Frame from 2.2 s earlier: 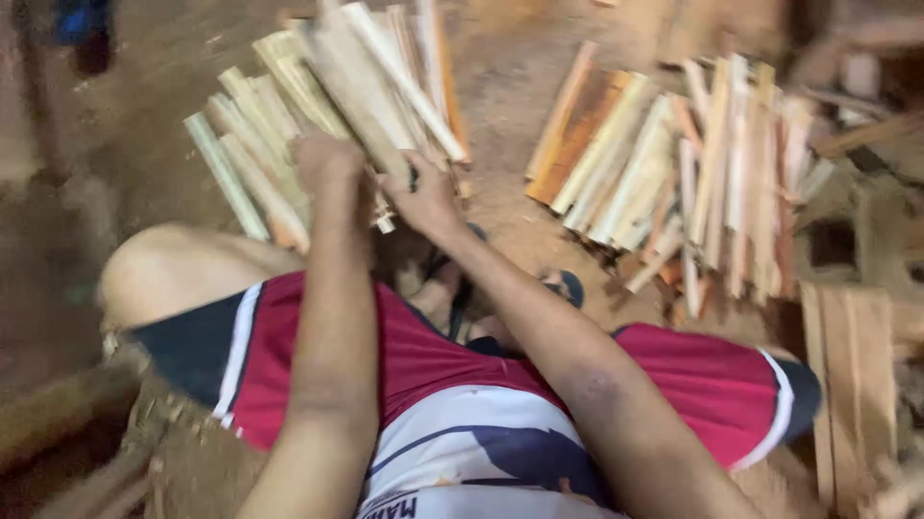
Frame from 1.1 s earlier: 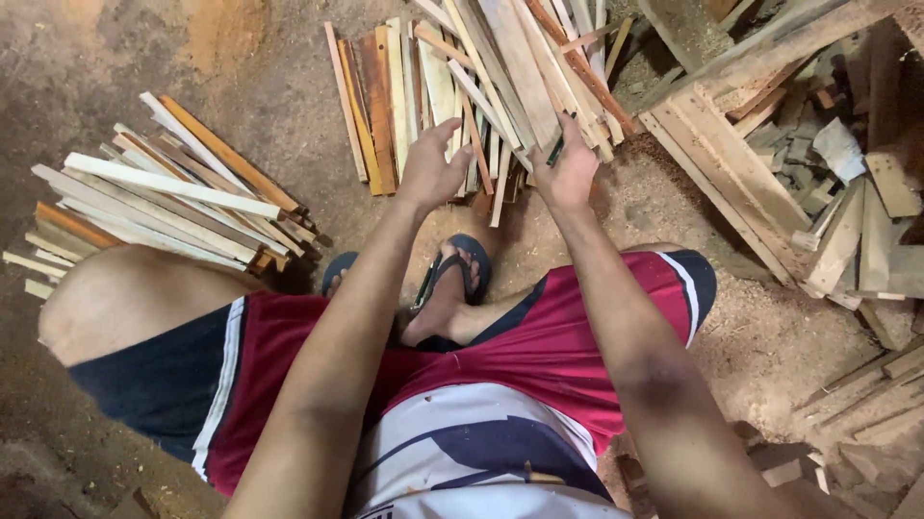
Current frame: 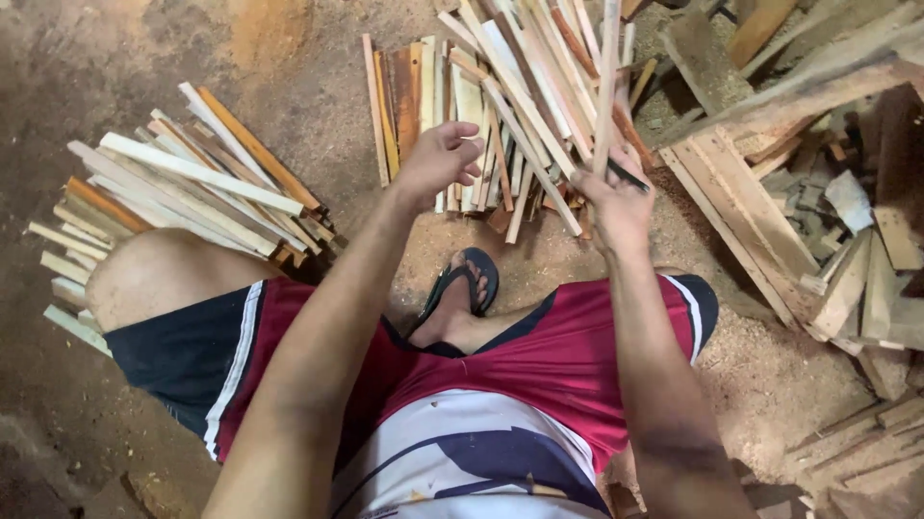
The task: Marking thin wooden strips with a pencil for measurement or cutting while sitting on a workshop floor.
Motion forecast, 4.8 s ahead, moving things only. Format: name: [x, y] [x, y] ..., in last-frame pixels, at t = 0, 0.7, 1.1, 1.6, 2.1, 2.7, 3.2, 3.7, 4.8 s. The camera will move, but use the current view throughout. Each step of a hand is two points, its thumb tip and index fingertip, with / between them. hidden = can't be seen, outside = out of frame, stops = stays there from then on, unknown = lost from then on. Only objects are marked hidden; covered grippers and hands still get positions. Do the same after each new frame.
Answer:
wide wooden template board with dark stain: [608, 79] [351, 148] [346, 160] [368, 150] [290, 151] [262, 139] [143, 210] [342, 122] [557, 108]
dark green pencil: [625, 174] [477, 214] [468, 211] [444, 147] [528, 187] [337, 188] [218, 240] [389, 167] [599, 184]
thin pale wooden strip: [520, 94] [367, 136] [349, 136] [377, 131] [303, 130] [245, 166] hidden hidden hidden
thin yellowish wooden strip: hidden [499, 82] [499, 82] [499, 82] [499, 82] [499, 82] [499, 82] hidden [481, 113]
left hand: [477, 144]/[468, 131] [441, 192]/[443, 168] [408, 189]/[413, 161] [460, 216]/[456, 186] [351, 165]/[349, 136] [250, 175]/[256, 177] [185, 260]/[159, 267] [286, 146]/[262, 124] [501, 121]/[504, 107]
right hand: [575, 181]/[610, 155] [445, 221]/[455, 180] [439, 224]/[443, 181] [422, 121]/[397, 119] [499, 177]/[488, 180] [302, 207]/[309, 174] [186, 264]/[192, 233] [363, 177]/[376, 137] [542, 197]/[567, 159]

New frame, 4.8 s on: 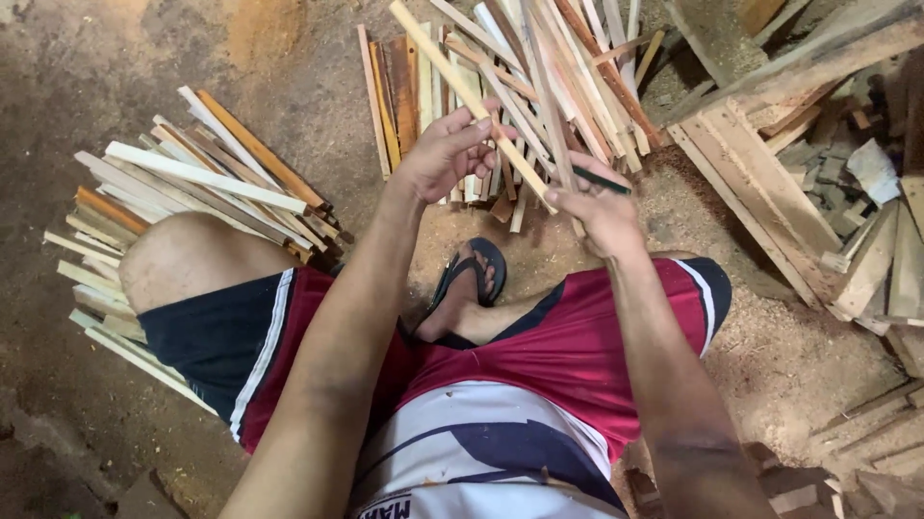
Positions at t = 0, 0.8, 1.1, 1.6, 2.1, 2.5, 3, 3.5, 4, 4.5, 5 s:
wide wooden template board with dark stain: [550, 101] [440, 134] [438, 129] [420, 118] [355, 126] [336, 116] [437, 86] [201, 168] [199, 173] [538, 73] [549, 74]
dark green pencil: [598, 180] [543, 208] [551, 218] [528, 138] [526, 168] [504, 152] [493, 169] [276, 203] [274, 216] [557, 133] [576, 150]
thin yellowish wooden strip: [474, 107] [446, 111] [454, 112] [430, 87] [358, 99] [344, 92] [375, 102] [173, 200] [187, 203] [202, 206] hidden
left hand: [490, 118]/[495, 102] [503, 175]/[510, 148] [503, 175]/[508, 146] [504, 197]/[490, 171] [432, 161]/[440, 130] [405, 140]/[408, 107] [413, 133]/[412, 119] [207, 198]/[175, 180] [212, 206]/[165, 206] [397, 125]/[380, 95] [471, 147]/[468, 121]
right hand: [537, 197]/[564, 154] [510, 211]/[524, 178] [520, 204]/[544, 164] [490, 120]/[471, 116] [494, 150]/[478, 149] [449, 192]/[482, 118] [444, 177]/[460, 143] [248, 227]/[245, 194] [253, 232]/[254, 199] [540, 128]/[561, 93] [558, 147]/[582, 118]

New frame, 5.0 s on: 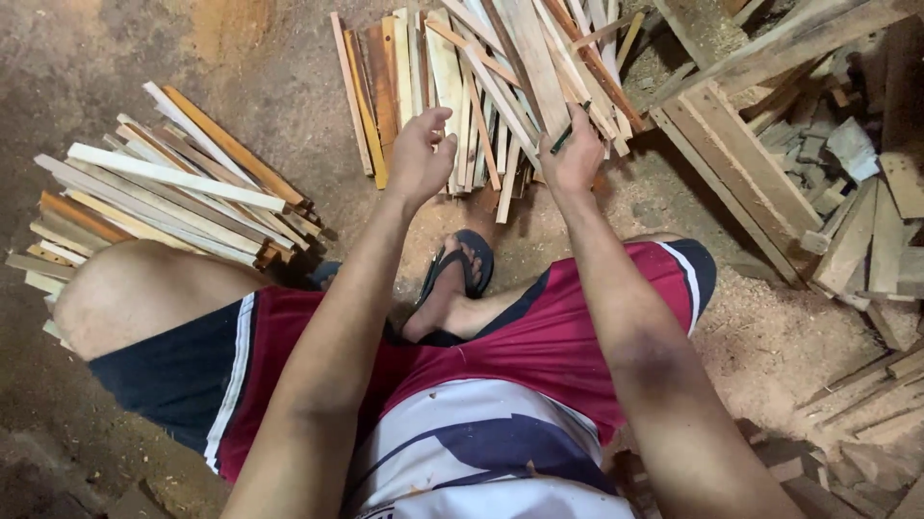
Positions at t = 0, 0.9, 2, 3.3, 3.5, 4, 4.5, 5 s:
wide wooden template board with dark stain: [531, 61] [437, 84] [373, 143] [361, 113] [457, 88] [274, 128] [110, 224] [223, 143]
dark green pencil: [562, 140] [532, 187] [512, 182] [492, 199] [516, 185] [358, 184] [214, 248] [321, 197]
thin peach wooden strip: hidden [386, 127] [397, 133] [368, 106] [387, 118] [269, 159] hidden hidden
left hand: [452, 141]/[449, 114] [461, 170]/[463, 148] [470, 204]/[470, 176] [422, 149]/[421, 124] [422, 146]/[419, 121] [275, 161]/[264, 148] [165, 255]/[104, 249] [152, 238]/[100, 250]
right hand: [543, 137]/[567, 107] [494, 194]/[516, 149] [483, 162]/[459, 142] [446, 208]/[457, 161] [458, 188]/[484, 151] [317, 206]/[325, 172] [194, 275]/[194, 245] [268, 229]/[287, 191]

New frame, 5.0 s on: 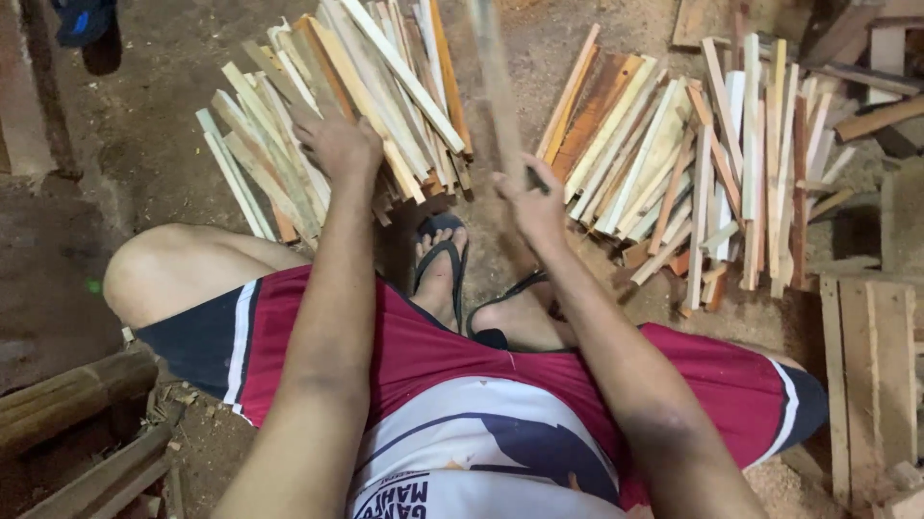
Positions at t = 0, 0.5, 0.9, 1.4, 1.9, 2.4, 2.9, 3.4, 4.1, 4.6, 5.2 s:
wide wooden template board with dark stain: [498, 87] [769, 143] [733, 146] [719, 140] [705, 136] [586, 160] [598, 160] [601, 158] [626, 160] [610, 106] [376, 89]
dark green pencil: [536, 180] [746, 232] [715, 231] [720, 233] [712, 264] [665, 266] [731, 275] [732, 269] [712, 291] [623, 210] [414, 166]
thin pinkish wooden strip: [700, 216] [700, 216] [681, 221] [656, 228] [610, 154] [620, 156] [638, 159] [650, 157] [691, 171] [569, 94] [344, 104]
left hand: [369, 118]/[325, 101] [492, 113]/[477, 77] [569, 168]/[575, 142] [642, 251]/[656, 217] [639, 194]/[644, 187] [656, 232]/[660, 204] [647, 249]/[663, 220] [650, 250]/[670, 216] [669, 220]/[678, 192] [586, 156]/[574, 139] [377, 132]/[336, 116]
right hand: [479, 178]/[508, 156] [716, 222]/[758, 208] [705, 224]/[737, 210] [665, 214]/[711, 190] [656, 242]/[711, 215] [628, 258]/[662, 230] [732, 247]/[720, 212] [715, 225]/[682, 226] [653, 266]/[730, 227] [581, 200]/[623, 175] [384, 163]/[406, 134]

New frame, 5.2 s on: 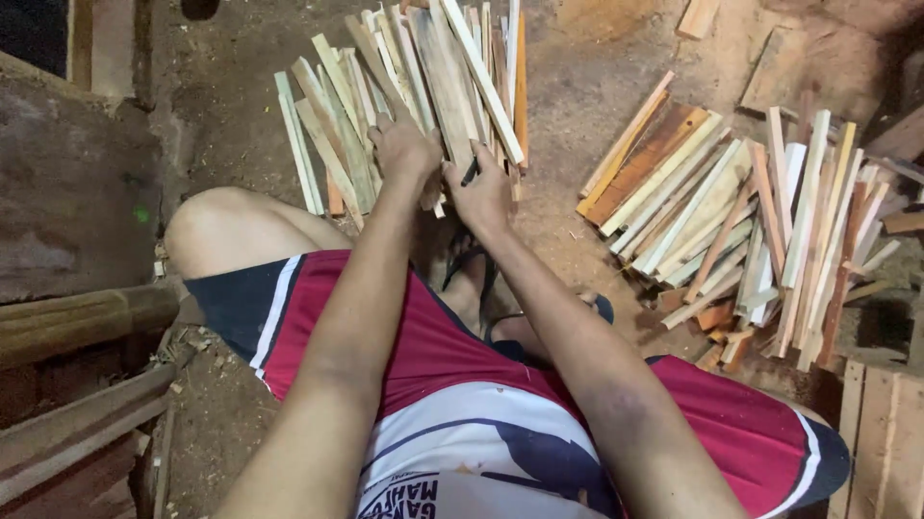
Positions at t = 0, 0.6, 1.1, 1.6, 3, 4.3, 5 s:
wide wooden template board with dark stain: [448, 89] [698, 160] [871, 249] outside [687, 221] [698, 210] [634, 136]
dark green pencil: [471, 172] [686, 251] [832, 322] [884, 365] [810, 356] [740, 343] [646, 230]
thin pinkish wooden strip: [416, 101] [518, 151] [518, 151] [518, 151] hidden hidden hidden
thin whitish wooden strip: [806, 195] hidden hidden [854, 229] [728, 237] [787, 234] [598, 136]
left hand: [438, 130]/[400, 108] [617, 167]/[617, 129] [740, 272]/[752, 242] [748, 280]/[754, 261] [730, 310]/[741, 284] [746, 273]/[751, 246] [598, 173]/[588, 162]
right hand: [442, 165]/[467, 138] [657, 232]/[694, 222] [828, 314]/[870, 301] [823, 323]/[869, 320] [795, 342]/[837, 311] [711, 320]/[778, 292] [597, 220]/[634, 198]

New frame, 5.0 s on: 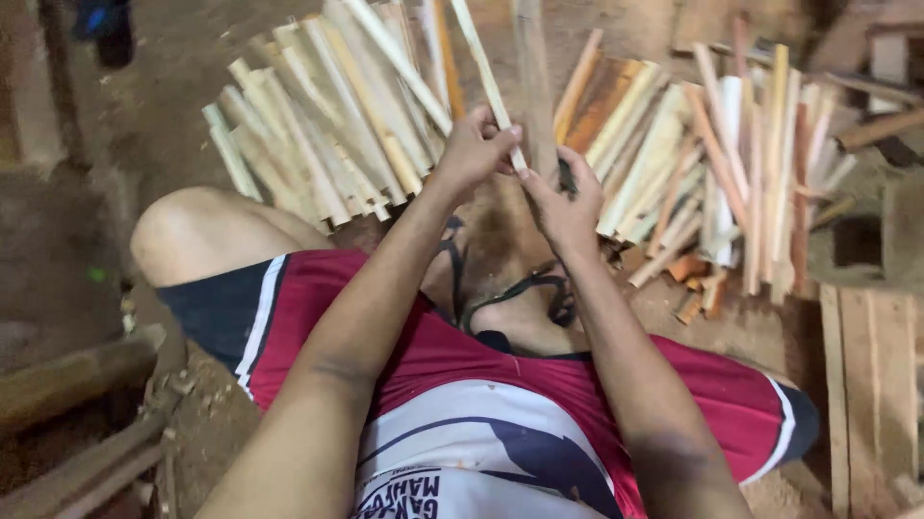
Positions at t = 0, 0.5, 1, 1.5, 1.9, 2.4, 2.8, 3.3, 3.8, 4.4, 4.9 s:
wide wooden template board with dark stain: [536, 87] [367, 83] [683, 129] [807, 203] [802, 209] [759, 189] [633, 174] [626, 174] [633, 168] [637, 157] [617, 125]
dark green pencil: [566, 176] [413, 154] [679, 205] [789, 271] [794, 293] [756, 297] [686, 298] [687, 302] [745, 304] [765, 288] [747, 284]
thin whitish wooden strip: [488, 84] [312, 98] [379, 151] stops
thin tan wooden strip: hidden hidden hidden [773, 179] [727, 200] [660, 171] [659, 175] [657, 177] [664, 176] [664, 162] [640, 116]
left hand: [514, 130]/[506, 123] [362, 139]/[331, 129] [549, 138]/[546, 105] [658, 218]/[665, 192] [690, 212]/[684, 184] [687, 219]/[688, 208] [681, 265]/[694, 234] [682, 264]/[694, 236] [674, 267]/[694, 240] [677, 267]/[699, 235] [652, 178]/[673, 147]
right hand: [518, 173]/[550, 148] [389, 157]/[405, 133] [657, 199]/[695, 177] [767, 264]/[807, 249] [739, 267]/[731, 269] [709, 273]/[768, 251] [647, 280]/[690, 262] [649, 280]/[692, 267] [742, 282]/[753, 252] [745, 245]/[718, 230] [729, 261]/[715, 252]

